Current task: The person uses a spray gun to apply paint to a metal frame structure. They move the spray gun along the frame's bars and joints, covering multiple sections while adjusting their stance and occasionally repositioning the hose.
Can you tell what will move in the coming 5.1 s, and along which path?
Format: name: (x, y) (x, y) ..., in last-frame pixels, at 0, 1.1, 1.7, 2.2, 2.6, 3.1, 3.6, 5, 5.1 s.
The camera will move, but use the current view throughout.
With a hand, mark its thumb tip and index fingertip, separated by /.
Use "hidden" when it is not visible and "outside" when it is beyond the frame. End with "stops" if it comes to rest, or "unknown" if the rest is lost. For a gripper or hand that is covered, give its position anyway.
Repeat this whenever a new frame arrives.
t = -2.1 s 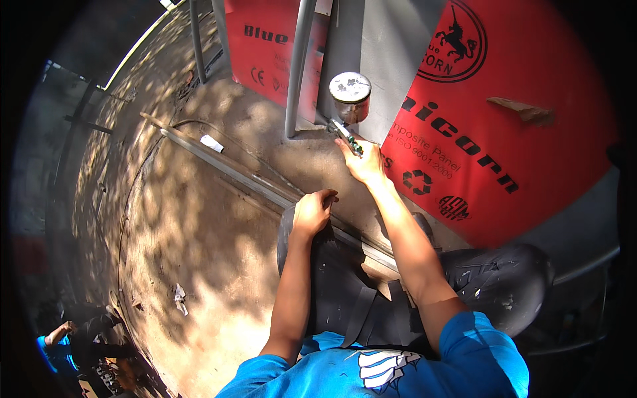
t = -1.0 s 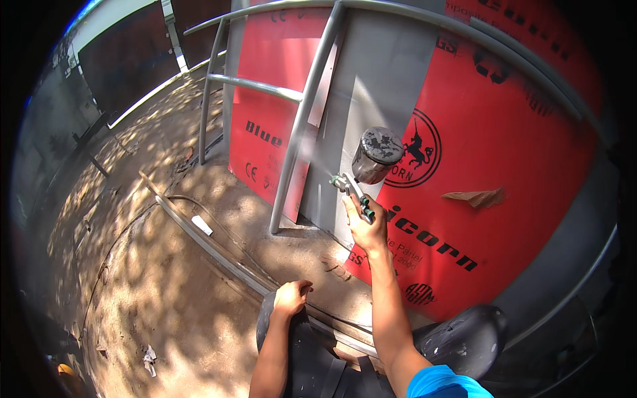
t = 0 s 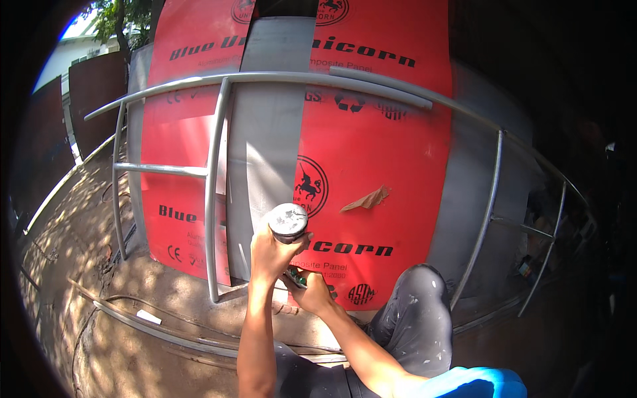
metal spray gun with paint cup: (288, 244) (409, 195) (422, 166) (377, 166) (388, 164) (426, 174) (367, 156) (341, 142) (323, 141)
long black air hose: (214, 329) (343, 312) (349, 255) (338, 253) (334, 260) (327, 272) (313, 286) (296, 283) (291, 283)
left hand: (313, 237)/(286, 216) (427, 120)/(349, 16) (376, 146)/(374, 109) (374, 137)/(373, 110) (372, 123)/(373, 103) (256, 205)/(246, 178) (308, 305)/(302, 297) (300, 297)/(289, 283) (297, 295)/(286, 284)
right hand: (282, 276)/(287, 275) (391, 213)/(392, 215) (401, 183)/(402, 185) (361, 187)/(367, 186) (369, 180)/(372, 181) (403, 184)/(405, 187) (349, 171)/(353, 175) (320, 155)/(322, 159) (305, 156)/(308, 159)

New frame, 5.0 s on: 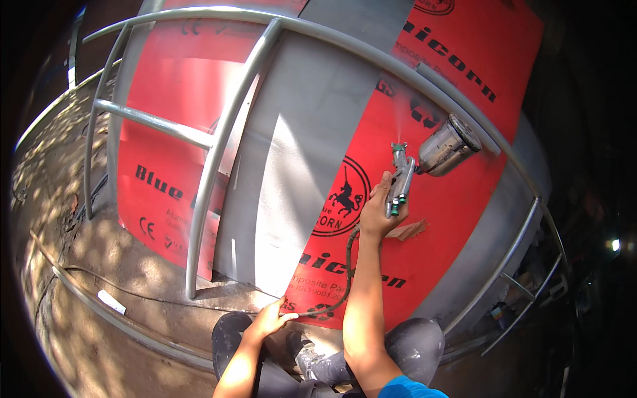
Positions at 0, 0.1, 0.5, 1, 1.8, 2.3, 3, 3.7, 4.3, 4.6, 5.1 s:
metal spray gun with paint cup: (417, 167) (397, 158) (334, 134) (415, 159) (317, 106) (313, 103) (383, 123) (456, 179) (419, 146) (406, 136) (451, 170)
long black air hose: (307, 314) (301, 314) (288, 317) (269, 326) (251, 324) (251, 317) (273, 321) (293, 318) (287, 321) stops
left hand: (297, 316)/(284, 294) (295, 315)/(280, 295) (284, 313)/(270, 293) (290, 344)/(285, 323) outside outside outside outside outside stops
right hand: (387, 174)/(383, 177) (368, 168)/(367, 172) (310, 157)/(313, 163) (383, 162)/(383, 164) (294, 122)/(298, 124) (289, 116)/(292, 119) (358, 128)/(358, 133) (432, 171)/(428, 172) (394, 149)/(390, 155) (379, 143)/(377, 146) (426, 164)/(423, 167)

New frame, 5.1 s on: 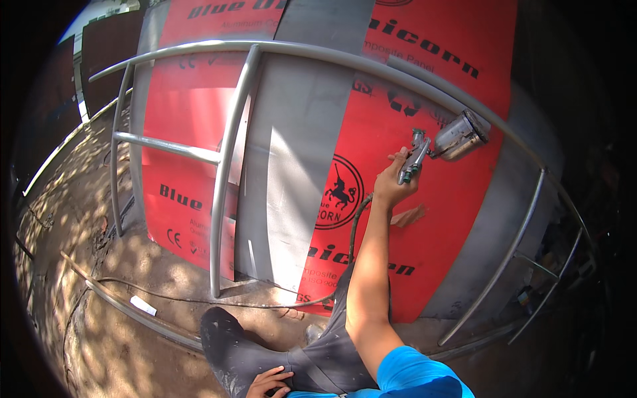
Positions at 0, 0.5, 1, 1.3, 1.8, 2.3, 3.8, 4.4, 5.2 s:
metal spray gun with paint cup: (430, 151) (411, 139) (426, 135) (479, 168) (496, 179) (486, 177) (487, 178) (403, 131) (417, 143)
long black air hose: (289, 305) (292, 304) (301, 299) (330, 295) (345, 293) (346, 297) (338, 291) (305, 304) (292, 309)
left hand: (289, 390)/(288, 390) (290, 389)/(290, 389) (300, 373)/(303, 370) (314, 360)/(315, 363) (324, 334)/(319, 338) (324, 336)/(319, 342) (318, 334)/(313, 341) (303, 332)/(299, 338) (295, 330)/(290, 333)
right hand: (404, 149)/(403, 152) (388, 146)/(385, 151) (404, 145)/(400, 152) (457, 168)/(451, 174) (477, 182)/(469, 189) (470, 181)/(462, 187) (465, 176)/(459, 181) (384, 149)/(381, 145) (388, 144)/(389, 148)

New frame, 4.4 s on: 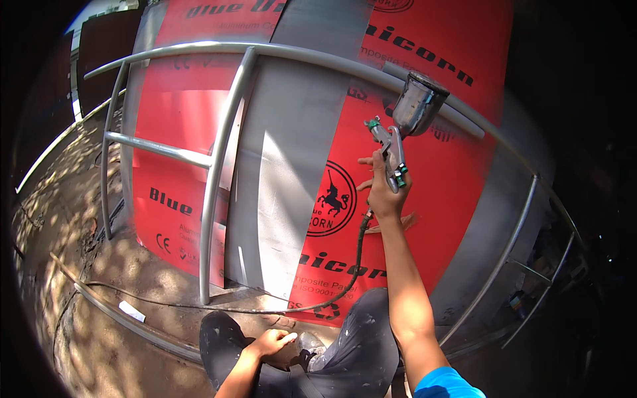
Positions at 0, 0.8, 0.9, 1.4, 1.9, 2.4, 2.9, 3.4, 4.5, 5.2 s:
metal spray gun with paint cup: (399, 134) (413, 146) (398, 139) (283, 126) (288, 116) (299, 120) (352, 124) (424, 149) (298, 114) (303, 118)
long black air hose: (299, 309) (285, 314) (280, 316) (249, 316) (242, 313) (253, 316) (278, 315) (288, 310) (252, 306) (251, 309)
left hand: (294, 337)/(291, 343) (286, 335)/(281, 339) (285, 335)/(281, 338) (267, 334)/(263, 338) (254, 342)/(249, 346) (262, 338)/(257, 341) (268, 333)/(263, 336) (279, 333)/(275, 335) (253, 335)/(251, 341) (255, 335)/(253, 341)
right hand: (381, 152)/(377, 148) (384, 148)/(384, 152) (371, 145)/(371, 150) (270, 148)/(272, 151) (268, 136)/(273, 133) (282, 139)/(282, 144) (327, 137)/(325, 144) (398, 146)/(393, 149) (279, 128)/(281, 131) (281, 131)/(281, 135)

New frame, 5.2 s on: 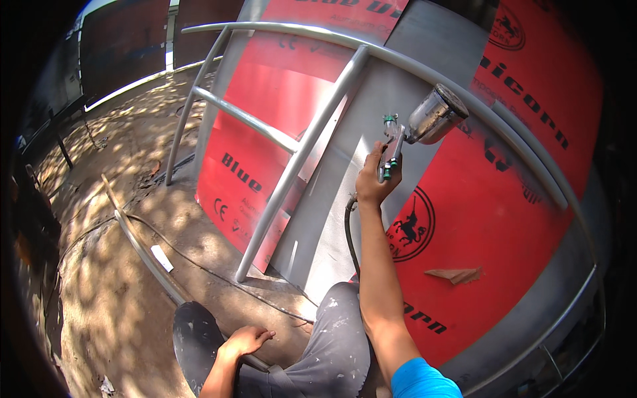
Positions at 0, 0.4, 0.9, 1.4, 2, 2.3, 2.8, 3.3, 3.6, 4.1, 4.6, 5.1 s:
metal spray gun with paint cup: (404, 137) (384, 126) (438, 162) (394, 131) (463, 166) (505, 203) (507, 199) (462, 164) (504, 198) (536, 244) (466, 160) (247, 191)
long black air hose: (284, 310) (281, 311) (280, 313) (279, 315) (298, 320) (308, 322) (314, 323) (306, 323) (310, 323) (333, 326) (312, 326) (256, 304)
left hand: (273, 334)/(268, 337) (272, 335)/(267, 337) (273, 334)/(268, 337) (271, 334)/(266, 336) (281, 333)/(278, 335) (295, 335)/(292, 339) (299, 335)/(295, 339) (288, 333)/(285, 336) (294, 335)/(290, 339) (308, 340)/(304, 344) (302, 337)/(297, 339) (277, 343)/(269, 342)
right hand: (379, 143)/(378, 147) (358, 138)/(358, 142) (407, 152)/(408, 152) (369, 143)/(365, 141) (434, 166)/(430, 171) (480, 195)/(479, 194) (484, 195)/(474, 201) (439, 168)/(434, 174) (481, 192)/(477, 197) (518, 230)/(513, 232) (444, 176)/(438, 169) (246, 224)/(242, 214)

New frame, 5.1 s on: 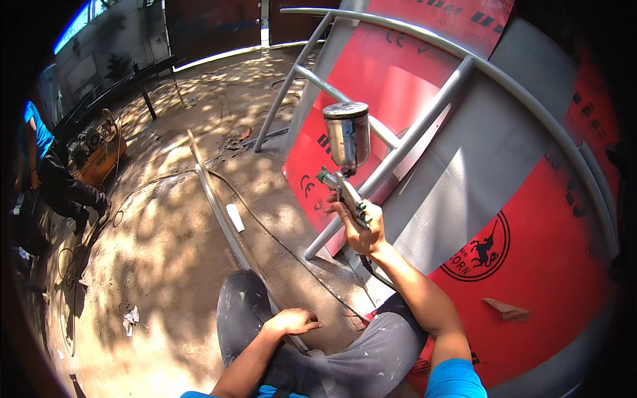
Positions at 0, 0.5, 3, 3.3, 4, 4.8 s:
metal spray gun with paint cup: (344, 175) (268, 262) outside outside outside (303, 54)
long black air hose: (323, 284) (345, 257) outside outside (204, 38) (221, 44)
left hand: (323, 326)/(315, 323) (328, 371)/(326, 360) unknown
right hand: (337, 206)/(335, 196) (286, 314)/(285, 286) outside outside outside (288, 56)/(291, 60)

